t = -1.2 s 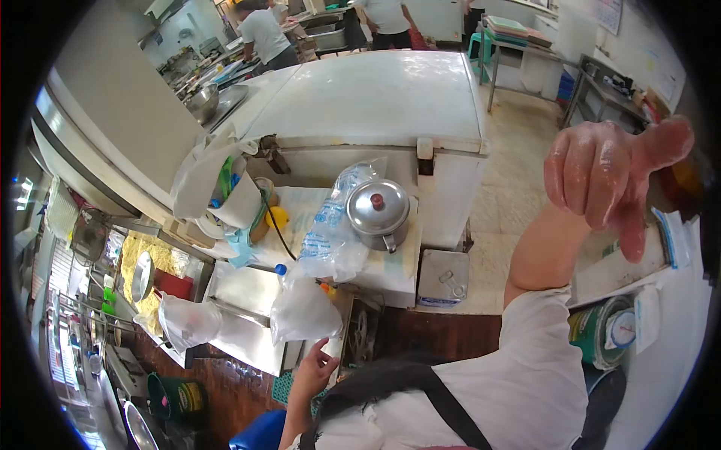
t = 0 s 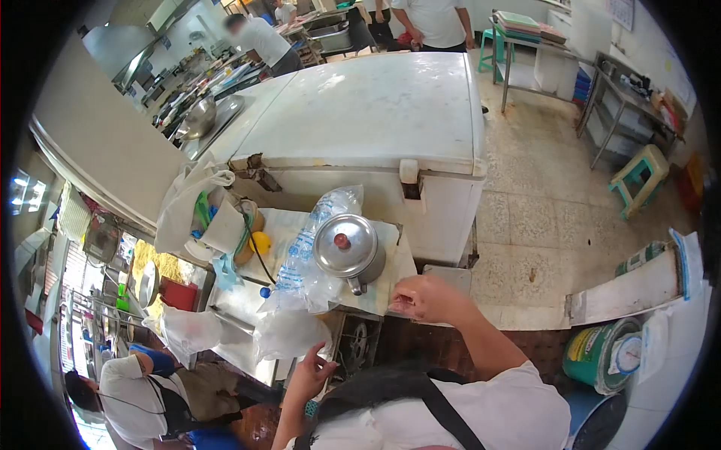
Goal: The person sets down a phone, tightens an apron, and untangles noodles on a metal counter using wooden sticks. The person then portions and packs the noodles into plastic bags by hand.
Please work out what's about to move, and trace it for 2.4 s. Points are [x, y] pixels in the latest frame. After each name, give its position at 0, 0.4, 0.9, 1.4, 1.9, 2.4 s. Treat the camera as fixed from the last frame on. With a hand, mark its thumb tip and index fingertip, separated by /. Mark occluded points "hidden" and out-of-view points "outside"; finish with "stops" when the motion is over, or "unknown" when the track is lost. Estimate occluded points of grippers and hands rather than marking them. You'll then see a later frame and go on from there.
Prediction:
right hand: [396, 309]/[392, 297] [385, 306]/[380, 294] stops

